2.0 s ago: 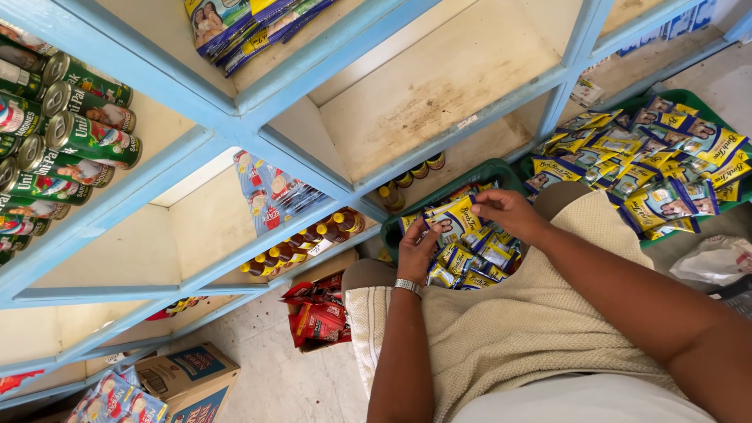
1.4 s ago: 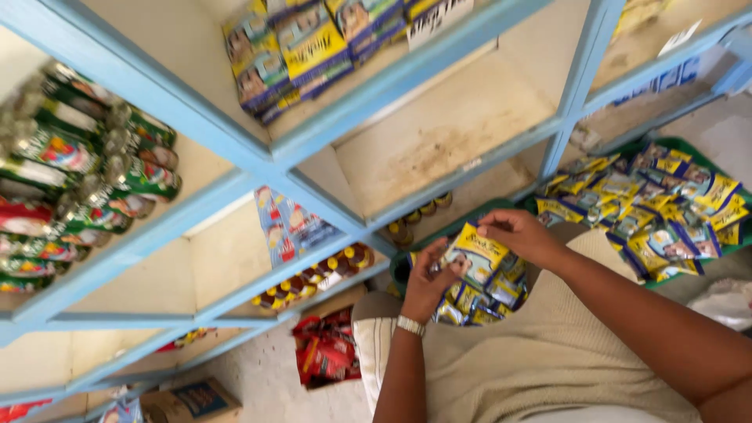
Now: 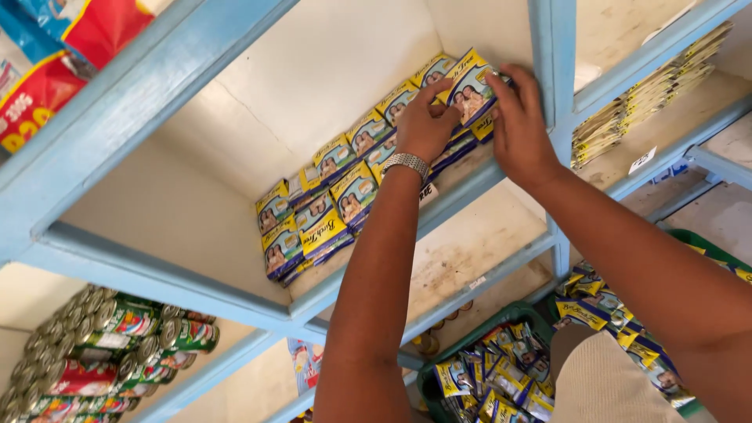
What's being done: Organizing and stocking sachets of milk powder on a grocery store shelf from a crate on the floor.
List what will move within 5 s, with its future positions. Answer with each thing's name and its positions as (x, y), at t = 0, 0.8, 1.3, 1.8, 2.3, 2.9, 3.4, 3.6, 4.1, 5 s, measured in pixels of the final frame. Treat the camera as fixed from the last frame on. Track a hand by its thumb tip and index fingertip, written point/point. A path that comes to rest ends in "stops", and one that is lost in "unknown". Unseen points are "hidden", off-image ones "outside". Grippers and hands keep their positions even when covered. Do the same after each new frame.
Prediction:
yellow and blue Birch Tree milk sachet: (470, 89) (478, 94) (489, 89) (478, 100) hidden hidden hidden hidden hidden hidden
yellow and blue Birch Tree milk sachet: hidden hidden hidden hidden hidden hidden (496, 380) (498, 380) (498, 380) (450, 382)
left hand: (461, 109)/(450, 81) (471, 92)/(469, 73) (493, 106)/(494, 76) (450, 107)/(454, 74) (456, 359)/(464, 342) (399, 413)/(395, 399) (428, 390)/(423, 379) (425, 390)/(421, 381) (419, 386)/(413, 377) (426, 373)/(442, 370)
right hand: (501, 107)/(486, 77) (497, 119)/(480, 86) (496, 118)/(490, 98) (500, 121)/(486, 100) (481, 198)/(474, 181) (427, 355)/(423, 348) (506, 383)/(502, 381) (511, 390)/(509, 385) (494, 380)/(487, 365) (460, 371)/(442, 370)

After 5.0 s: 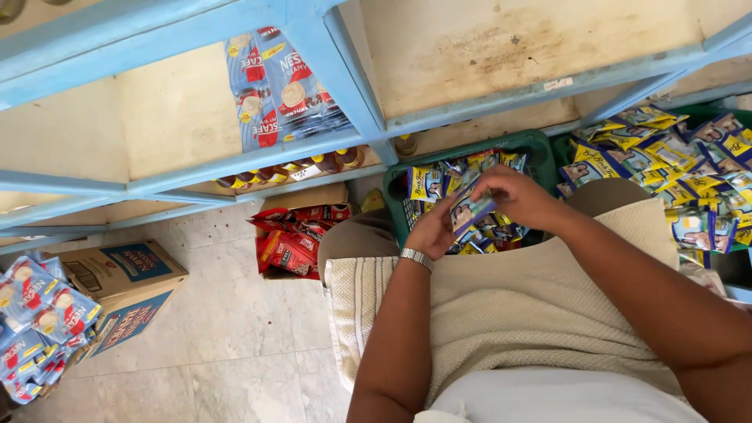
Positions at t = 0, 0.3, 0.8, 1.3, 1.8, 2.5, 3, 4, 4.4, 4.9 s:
yellow and blue Birch Tree milk sachet: (471, 210) (475, 226) (475, 219) (467, 220) (482, 221) (482, 225) (479, 226) (483, 219) (494, 236) (506, 225)
left hand: (445, 194)/(458, 197) (463, 217)/(460, 196) (455, 208)/(453, 199) (450, 204)/(449, 198) (460, 207)/(457, 203) (468, 208)/(462, 198) (466, 209)/(465, 203) (475, 217)/(471, 211) (493, 234)/(489, 218) (496, 230)/(490, 211)
right hand: (494, 202)/(477, 195) (506, 216)/(484, 179) (494, 218)/(484, 201) (490, 222)/(479, 197) (502, 208)/(487, 197) (501, 208)/(489, 200) (492, 211)/(481, 204) (494, 198)/(487, 204) (492, 203)/(492, 206) (507, 188)/(511, 193)

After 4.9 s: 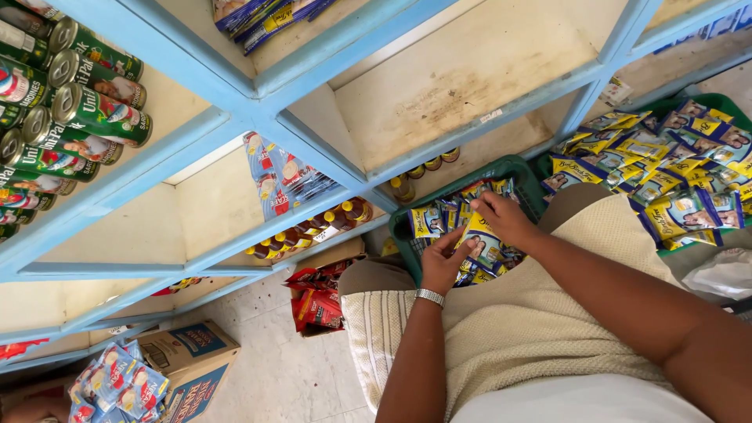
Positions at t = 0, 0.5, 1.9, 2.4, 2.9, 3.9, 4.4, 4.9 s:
yellow and blue Birch Tree milk sachet: (482, 237) (482, 225) (481, 239) (496, 217) (463, 160) outside outside outside
left hand: (472, 243)/(466, 228) (457, 240)/(452, 235) (467, 238)/(463, 232) (489, 229)/(492, 220) (455, 197)/(423, 164) outside (330, 16)/outside (326, 12)/outside
right hand: (473, 205)/(481, 209) (486, 193)/(485, 201) (504, 234)/(503, 209) (524, 227)/(529, 206) (508, 183)/(502, 146) outside outside outside

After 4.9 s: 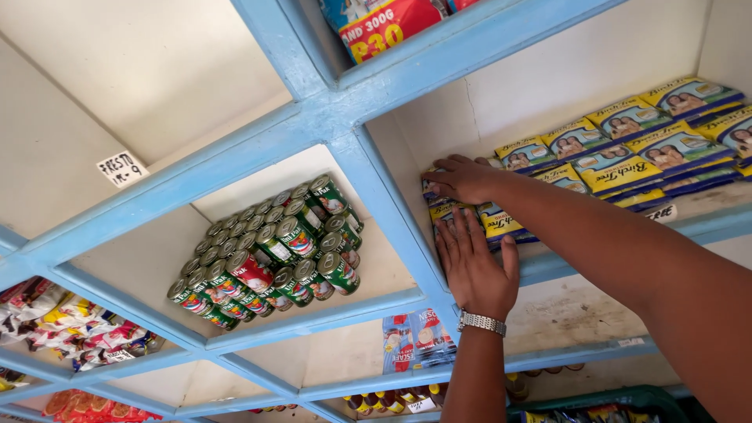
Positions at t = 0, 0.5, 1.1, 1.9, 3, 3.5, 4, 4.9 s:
yellow and blue Birch Tree milk sachet: (438, 186) (452, 171) stops
yellow and blue Birch Tree milk sachet: hidden hidden hidden hidden outside (553, 390) (587, 390) outside
left hand: (507, 238)/(465, 209) (502, 239)/(463, 208) (507, 248)/(466, 225) outside/(542, 404) outside outside outside/(553, 387) outside
right hand: (432, 190)/(424, 175) (432, 167)/(422, 156) (550, 290)/(513, 267) outside/(546, 417) outside (568, 400)/(563, 384) (612, 392)/(609, 350) outside

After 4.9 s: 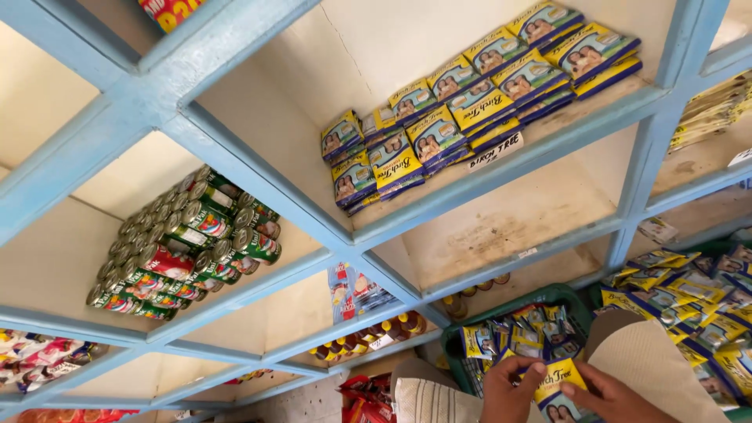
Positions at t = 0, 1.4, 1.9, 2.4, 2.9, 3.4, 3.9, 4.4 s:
yellow and blue Birch Tree milk sachet: (562, 392) (555, 377) (563, 392) (565, 383) (571, 379) (577, 367) (576, 372) (566, 358)
left hand: (542, 365)/(541, 365) (548, 379)/(542, 367) (550, 376)/(543, 365) (551, 372)/(543, 356) (554, 374)/(547, 355) (538, 363)/(542, 350) (527, 359)/(530, 361) (548, 371)/(543, 354)
right hand: (565, 389)/(556, 376) (568, 379)/(568, 369) (565, 363)/(565, 368) (571, 360)/(570, 357) (575, 340)/(573, 345) (583, 324)/(580, 335) (582, 322)/(585, 335) (584, 335)/(578, 333)

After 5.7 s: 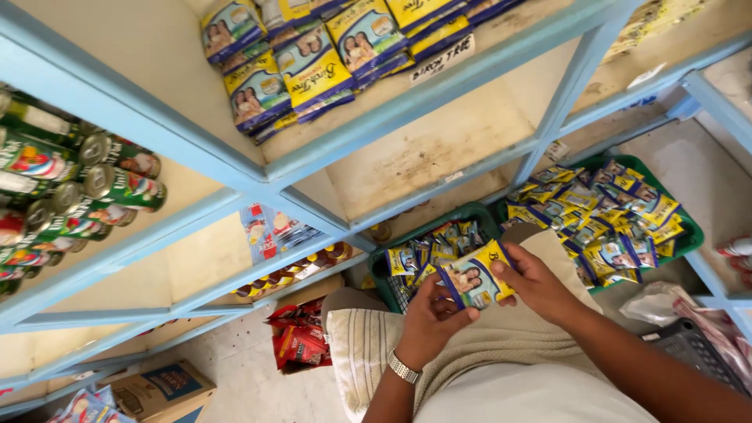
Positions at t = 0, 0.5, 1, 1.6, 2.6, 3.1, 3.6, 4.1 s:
yellow and blue Birch Tree milk sachet: (478, 277) (460, 263) (448, 245) (300, 51) outside outside (275, 39) hidden
left hand: (473, 309)/(456, 274) (447, 279)/(445, 269) (437, 277)/(429, 257) (295, 104)/(282, 87) outside (291, 6)/outside (348, 156)/(339, 124) (411, 278)/(415, 270)
right hand: (496, 266)/(486, 259) (490, 277)/(481, 245) (483, 260)/(483, 233) (354, 73)/(348, 52) outside (334, 2)/outside (388, 96)/(348, 82) (425, 263)/(413, 260)

